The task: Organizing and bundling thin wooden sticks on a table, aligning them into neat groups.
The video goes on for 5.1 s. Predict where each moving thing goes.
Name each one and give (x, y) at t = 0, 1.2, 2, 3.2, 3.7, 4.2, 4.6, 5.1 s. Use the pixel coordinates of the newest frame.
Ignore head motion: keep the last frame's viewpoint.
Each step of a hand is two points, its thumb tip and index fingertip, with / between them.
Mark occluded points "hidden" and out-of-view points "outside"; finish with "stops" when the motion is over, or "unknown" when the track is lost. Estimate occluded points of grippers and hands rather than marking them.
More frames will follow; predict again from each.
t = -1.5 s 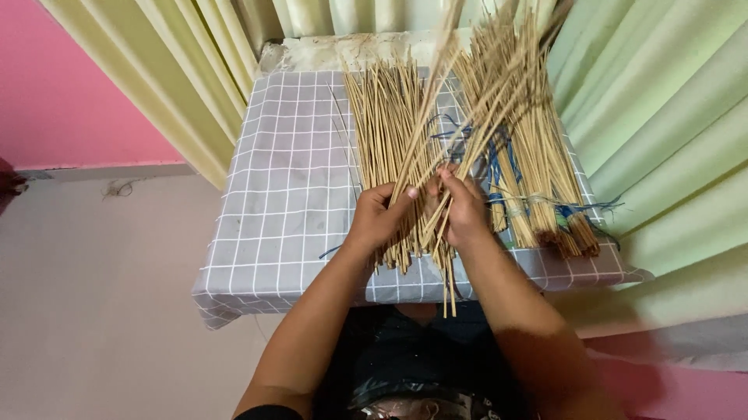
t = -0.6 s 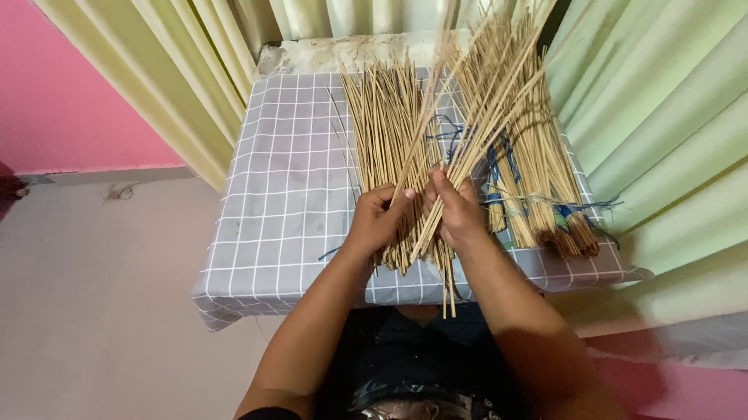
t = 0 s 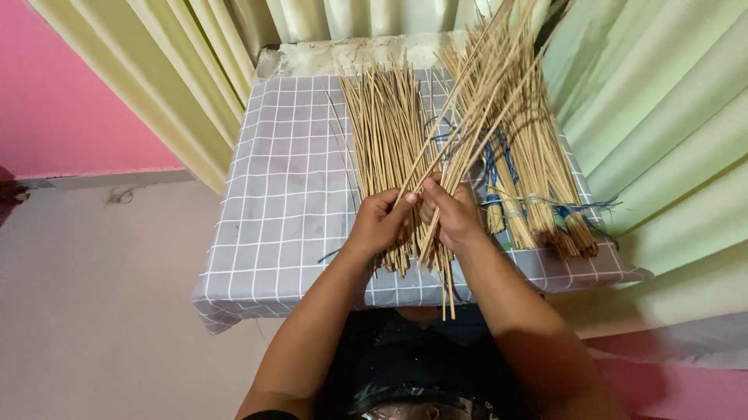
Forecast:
large bunch of thin wooden sticks: (475, 134) (461, 140) (530, 150) (458, 121) (473, 117) (536, 135) (513, 113) (487, 114)
small handful of thin wooden sticks: hidden hidden hidden (363, 164) (347, 132) (339, 109) (348, 105) (409, 118)
left hand: (413, 196)/(414, 213) (418, 201)/(414, 226) (433, 235)/(419, 232) (383, 195)/(366, 198) (358, 170)/(348, 171) (357, 155)/(369, 149) (371, 191)/(375, 180) (409, 189)/(417, 199)
right hand: (433, 175)/(431, 184) (427, 182)/(432, 196) (494, 154)/(481, 189) (448, 210)/(456, 238) (455, 208)/(454, 237) (469, 207)/(455, 219) (468, 203)/(456, 215) (426, 178)/(419, 181)

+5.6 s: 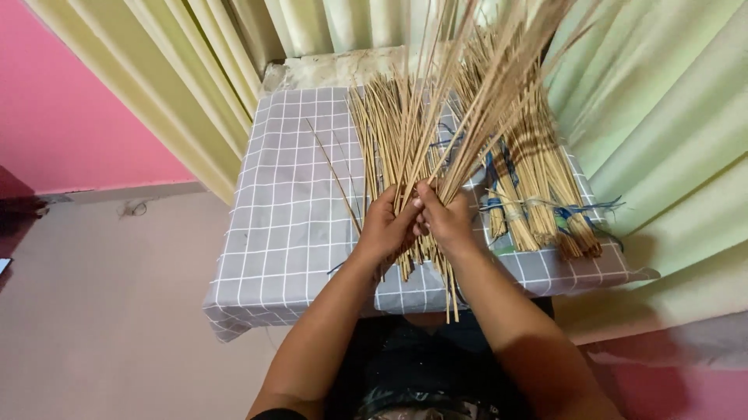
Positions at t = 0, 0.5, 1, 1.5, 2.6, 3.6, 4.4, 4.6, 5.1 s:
large bunch of thin wooden sticks: (485, 123) (491, 124) (498, 129) (496, 137) stops
small handful of thin wooden sticks: (418, 131) (420, 135) (415, 137) (404, 134) (416, 142) (420, 137) (437, 134) (435, 132) (442, 143)
left hand: (416, 196)/(419, 200) (423, 206)/(413, 221) (418, 201)/(406, 228) (411, 197)/(406, 215) (420, 202)/(412, 228) (420, 202)/(406, 233) stops
right hand: (423, 185)/(420, 192) (426, 184)/(427, 184) (440, 177)/(430, 179) (437, 179)/(431, 185) (433, 175)/(428, 196) (431, 178)/(429, 196) (425, 189)/(425, 188) stops

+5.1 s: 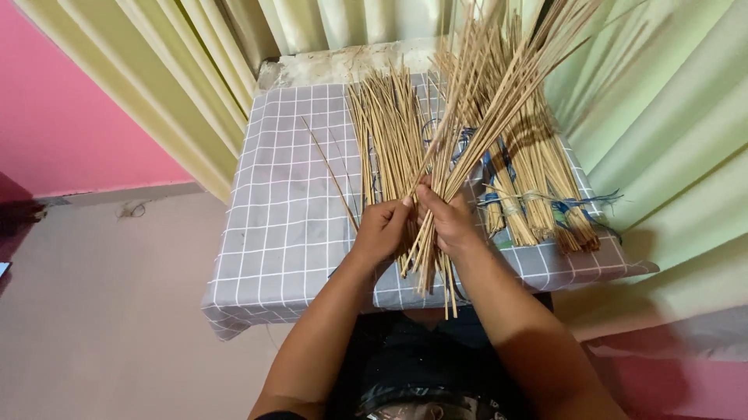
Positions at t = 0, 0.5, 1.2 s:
large bunch of thin wooden sticks: (487, 131) (498, 127) (511, 121)
left hand: (409, 199)/(408, 231) (406, 200)/(412, 229) (435, 241)/(416, 240)
right hand: (423, 182)/(424, 188) (437, 170)/(434, 186) (424, 181)/(428, 183)

